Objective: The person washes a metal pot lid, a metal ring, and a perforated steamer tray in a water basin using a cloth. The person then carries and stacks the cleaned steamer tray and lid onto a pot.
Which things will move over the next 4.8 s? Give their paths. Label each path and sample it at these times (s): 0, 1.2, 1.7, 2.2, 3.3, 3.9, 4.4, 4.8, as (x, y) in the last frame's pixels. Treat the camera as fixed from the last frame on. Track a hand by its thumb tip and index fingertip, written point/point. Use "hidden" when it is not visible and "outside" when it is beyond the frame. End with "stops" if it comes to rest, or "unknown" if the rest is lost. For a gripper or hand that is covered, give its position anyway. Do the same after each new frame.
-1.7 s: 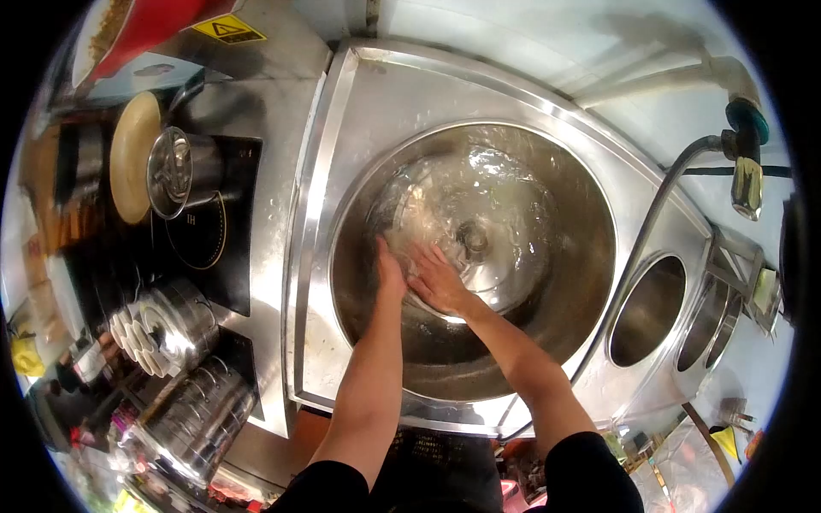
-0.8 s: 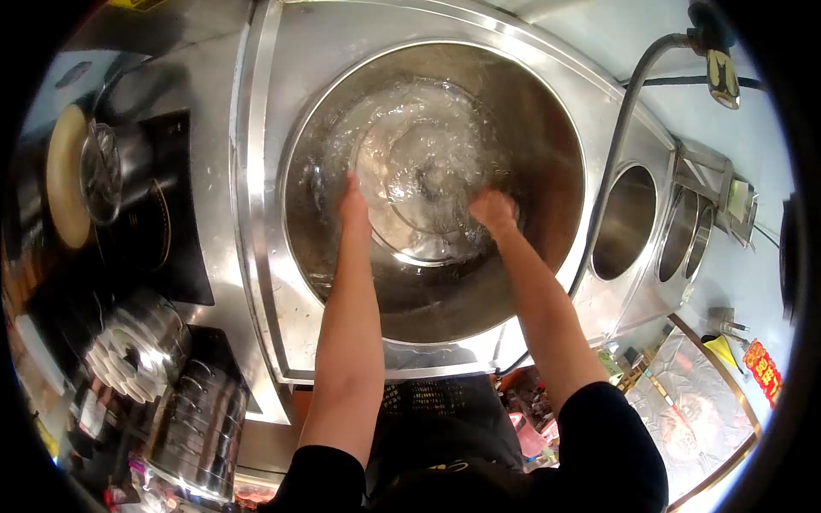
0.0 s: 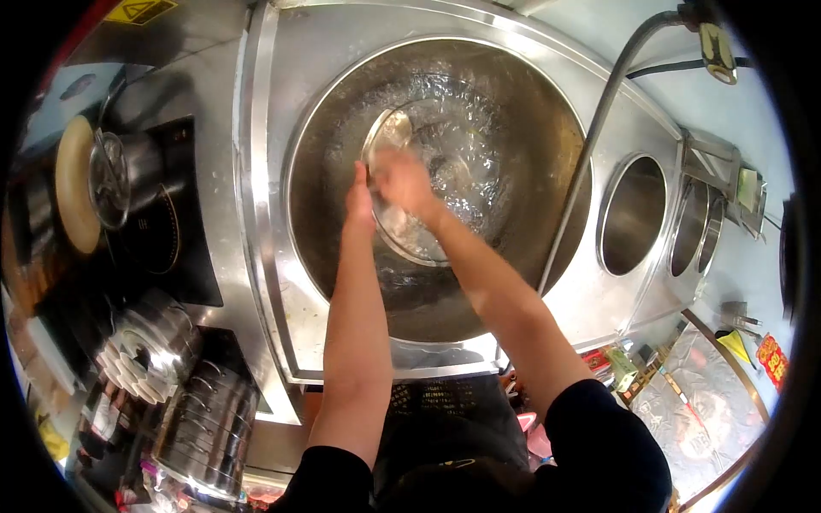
round steel pot lid: (439, 182) (428, 182) (430, 181) (434, 182) (436, 199) (495, 301) (480, 320) (525, 199)
grey dishcloth: (387, 159) (468, 181) (378, 143) (477, 214) (496, 209) (501, 140) (483, 268) (494, 272)
left hand: (356, 163)/(375, 172) (357, 163)/(375, 166) (355, 159)/(373, 166) (363, 164)/(366, 186) (375, 228)/(368, 210) (395, 388)/(379, 311) (383, 419)/(343, 349) (465, 275)/(533, 240)
right hand: (382, 173)/(379, 156) (454, 185)/(467, 168) (385, 169)/(380, 144) (470, 221)/(476, 219) (493, 216)/(496, 195) (489, 206)/(504, 149) (485, 259)/(480, 260) (508, 265)/(496, 260)

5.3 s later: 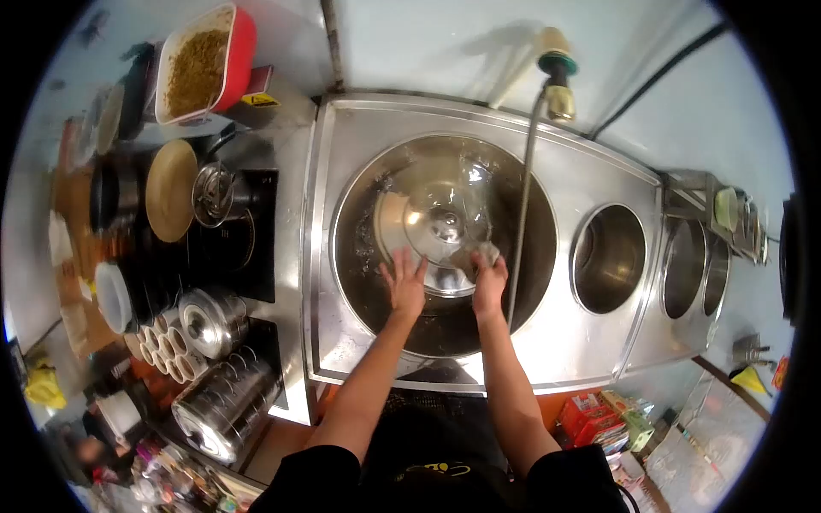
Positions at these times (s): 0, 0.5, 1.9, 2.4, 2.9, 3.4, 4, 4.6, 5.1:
grey dishcloth: (485, 255) (444, 184) (440, 270) (467, 198) (410, 249) (459, 189) (463, 275) (457, 183) (396, 193)
left hand: (415, 280)/(416, 256) (376, 246)/(393, 252) (381, 238)/(396, 246) (380, 239)/(395, 242) (380, 237)/(394, 238) (381, 241)/(395, 242) (382, 235)/(398, 236) (376, 235)/(389, 237) unknown
right hand: (477, 254)/(482, 246) (432, 196)/(436, 187) (426, 275)/(442, 260) (462, 205)/(464, 189) (402, 268)/(403, 246) (447, 194)/(449, 182) (453, 274)/(474, 267) (443, 193)/(447, 183) (394, 225)/(387, 214)

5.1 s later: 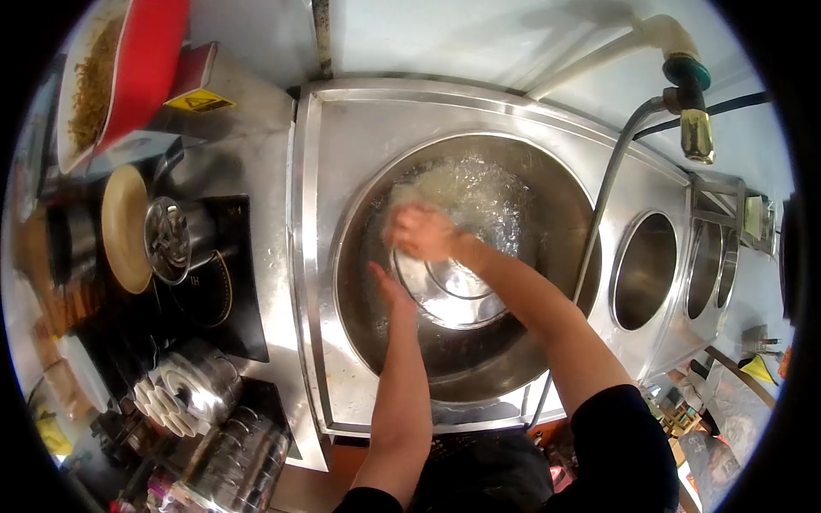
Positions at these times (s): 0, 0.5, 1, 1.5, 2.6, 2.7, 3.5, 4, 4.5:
round steel pot lid: (462, 252) (461, 256) (467, 258) (466, 247) (534, 328) (528, 349) outside hidden outside
grey dishcloth: (405, 208) (401, 209) (501, 216) (444, 289) (554, 329) (551, 339) (548, 309) (589, 338) (590, 389)
right hand: (406, 248)/(396, 235) (403, 240)/(397, 228) (501, 227)/(501, 228) (439, 295)/(443, 284) (582, 317)/(569, 301) (579, 328)/(569, 313) (550, 299)/(530, 310) (603, 323)/(571, 343) (605, 382)/(584, 382)

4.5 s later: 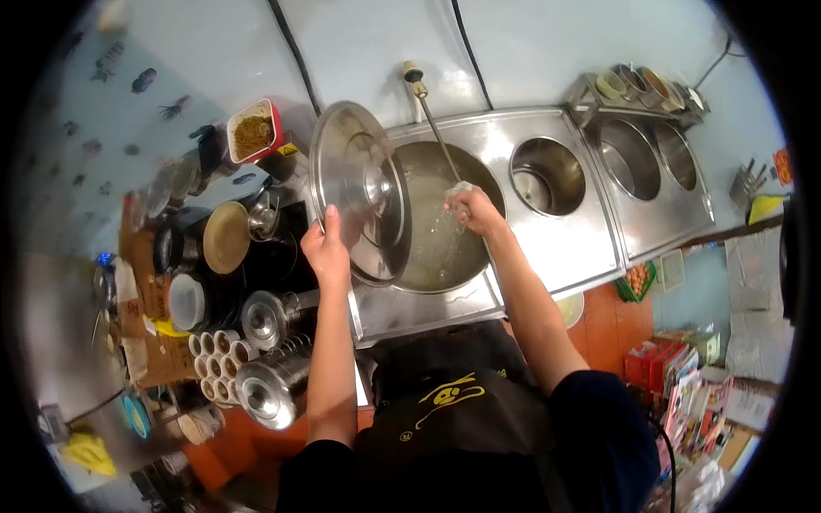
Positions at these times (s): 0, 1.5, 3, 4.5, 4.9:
round steel pot lid: (362, 191) (408, 160) (441, 158) (428, 236) (404, 242)
grey dishcloth: (458, 196) (420, 150) (428, 172) (378, 261) (393, 172)
left hand: (331, 209)/(338, 229) (348, 209)/(361, 207) (430, 202)/(425, 223) (374, 297)/(367, 269) (350, 310)/(352, 283)
right hand: (459, 187)/(451, 194) (425, 176)/(421, 151) (435, 212)/(414, 176) (402, 281)/(373, 256) (411, 193)/(397, 173)

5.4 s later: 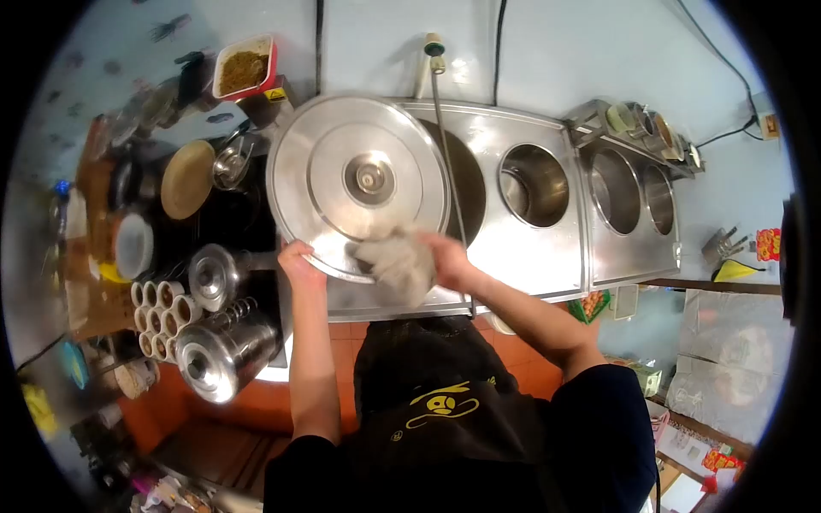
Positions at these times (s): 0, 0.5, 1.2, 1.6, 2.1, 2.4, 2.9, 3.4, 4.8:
round steel pot lid: (362, 186) (314, 174) (345, 167) (360, 188) (388, 203) (378, 207) (386, 194) (423, 197) (414, 188)
grey dishcloth: (396, 264) (465, 173) (345, 271) (495, 137) (358, 220) (431, 150) (418, 257) (543, 197) (438, 113)
left hand: (306, 246)/(301, 210) (263, 255)/(262, 212) (280, 261)/(282, 219) (289, 265)/(293, 233) (335, 274)/(330, 233) (310, 280)/(310, 242) (355, 215)/(332, 174) (312, 216)/(335, 208) (376, 240)/(380, 237)
right hand: (419, 239)/(403, 240) (485, 158)/(465, 152) (390, 302)/(364, 289) (500, 153)/(487, 138) (369, 262)/(343, 222) (430, 182)/(419, 151) (432, 274)/(416, 257) (535, 200)/(519, 192) (421, 162)/(423, 109)

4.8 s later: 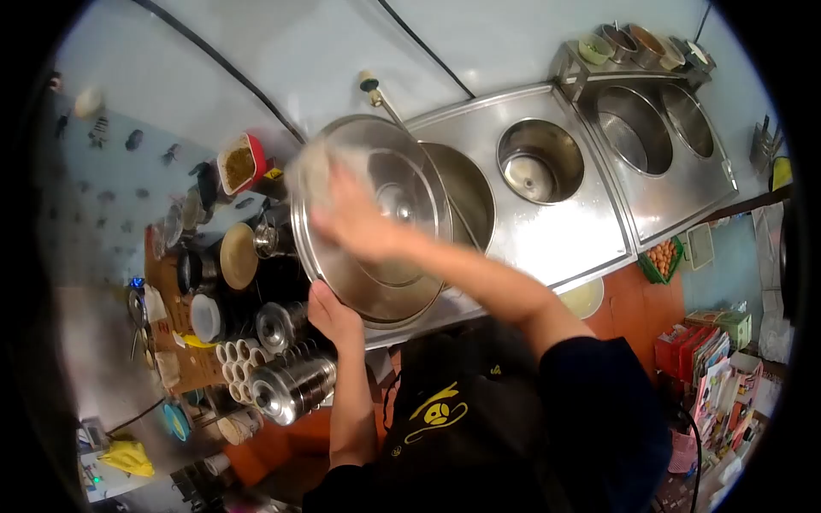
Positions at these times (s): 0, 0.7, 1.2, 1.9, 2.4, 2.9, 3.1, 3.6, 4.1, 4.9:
round steel pot lid: (377, 221) (330, 229) (427, 292) outside outside outside outside outside outside hidden
grey dishcloth: (321, 173) (457, 248) (437, 436) outside outside outside outside outside outside (750, 352)
left hand: (314, 282)/(331, 276) (256, 315)/(265, 295) (363, 392)/(373, 373) (538, 479)/(542, 473) (580, 455)/(576, 452) unknown
right hand: (317, 218)/(314, 174) (470, 242)/(453, 234) (414, 324)/(407, 313) outside outside outside outside outside outside (756, 353)/(756, 346)

